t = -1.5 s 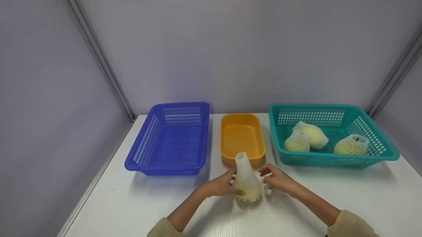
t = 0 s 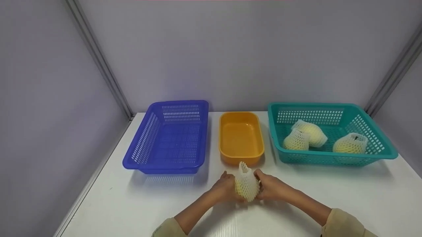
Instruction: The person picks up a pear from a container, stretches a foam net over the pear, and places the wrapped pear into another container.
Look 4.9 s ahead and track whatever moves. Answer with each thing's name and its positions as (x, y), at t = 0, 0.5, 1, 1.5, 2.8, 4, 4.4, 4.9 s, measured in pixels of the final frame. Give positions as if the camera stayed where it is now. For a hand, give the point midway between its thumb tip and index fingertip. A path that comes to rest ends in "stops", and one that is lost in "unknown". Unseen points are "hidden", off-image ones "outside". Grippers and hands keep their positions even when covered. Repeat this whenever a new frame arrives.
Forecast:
yellow pear: (247, 188) (246, 188) (246, 186) (246, 187) (250, 154) (250, 162) stops
white foam net: (247, 183) (246, 183) (246, 184) (247, 188) (250, 155) (250, 162) stops
left hand: (239, 190) (241, 186) (242, 188) (241, 191) (243, 153) (245, 167) (244, 157) (250, 164)
right hand: (251, 188) (251, 182) (249, 182) (250, 186) (258, 153) (264, 160) (263, 157) (259, 161)

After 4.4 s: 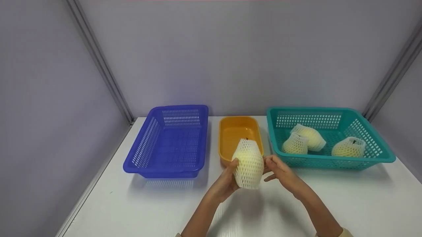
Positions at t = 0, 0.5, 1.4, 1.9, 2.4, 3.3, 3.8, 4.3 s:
yellow pear: (248, 166) (250, 167) (259, 172) (256, 170) (267, 165) (298, 151) (301, 150) (304, 149)
white foam net: (248, 165) (250, 167) (259, 171) (256, 169) (267, 163) (299, 150) (303, 150) (305, 149)
left hand: (243, 160) (249, 167) (254, 173) (254, 172) (265, 167) (277, 160) (280, 150) (281, 147)
right hand: (262, 161) (259, 164) (267, 157) (261, 164) (269, 161) (301, 147) (304, 146) (306, 145)

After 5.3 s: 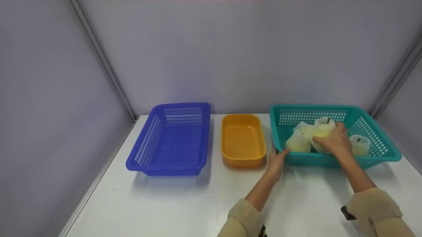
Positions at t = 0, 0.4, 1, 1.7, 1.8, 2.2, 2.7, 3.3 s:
yellow pear: (324, 137) (322, 140) (321, 143) stops
white foam net: (324, 135) (323, 139) (322, 141) stops
right hand: (324, 129) (324, 137) (323, 140) (323, 142) (322, 142) (320, 143) (321, 135) unknown

